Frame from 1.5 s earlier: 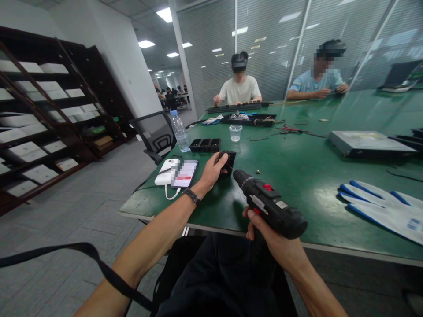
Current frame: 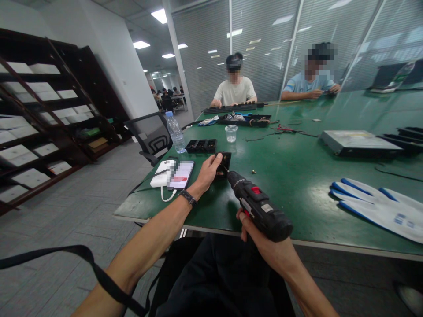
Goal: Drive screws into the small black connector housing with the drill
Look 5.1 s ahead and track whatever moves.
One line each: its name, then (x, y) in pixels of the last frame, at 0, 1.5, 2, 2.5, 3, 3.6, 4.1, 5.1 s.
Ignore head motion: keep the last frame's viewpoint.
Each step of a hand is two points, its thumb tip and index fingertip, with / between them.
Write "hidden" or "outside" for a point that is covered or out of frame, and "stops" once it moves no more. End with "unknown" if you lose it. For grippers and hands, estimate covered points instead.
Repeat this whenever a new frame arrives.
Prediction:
left hand: (222, 155)/(225, 158) (224, 157)/(226, 160) (224, 157)/(226, 161) (223, 156)/(225, 159) (227, 162)/(224, 160) (224, 166)/(224, 159) stops
right hand: (242, 213)/(241, 218) (243, 212)/(241, 221) (243, 211)/(241, 219) (242, 213)/(241, 219) (242, 213)/(240, 218) (244, 210)/(244, 225) (242, 211)/(240, 220) (243, 212)/(243, 227)

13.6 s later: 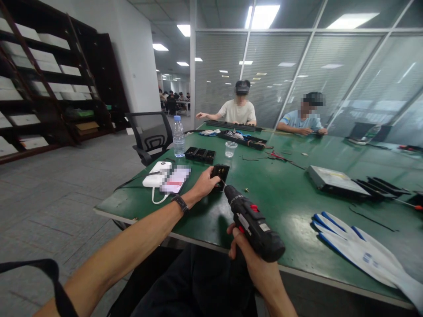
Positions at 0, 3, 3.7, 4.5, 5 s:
black and red cordless drill: (254, 224) (243, 198) (237, 207) (245, 187) (251, 174)
small black connector housing: (220, 176) (211, 168) (212, 167) (207, 163) (208, 166)
left hand: (220, 180)/(222, 172) (215, 172)/(211, 167) (216, 170)/(213, 164) (213, 169)/(208, 163) (213, 169)/(207, 162)
right hand: (235, 228)/(230, 232) (248, 206)/(248, 180) (241, 212)/(240, 194) unknown

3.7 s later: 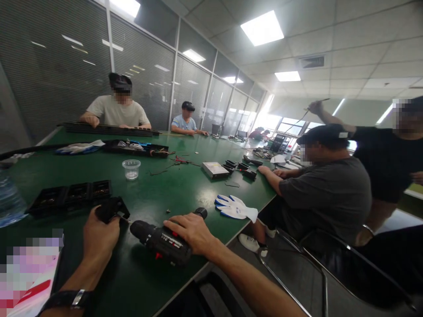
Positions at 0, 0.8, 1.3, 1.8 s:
black and red cordless drill: (165, 242) (168, 218) (170, 203) (172, 206)
small black connector housing: (112, 211) (99, 211) (102, 212) (110, 212)
left hand: (121, 214)/(111, 206) (115, 215)/(101, 209) (114, 214)/(97, 207) (114, 217)/(107, 205)

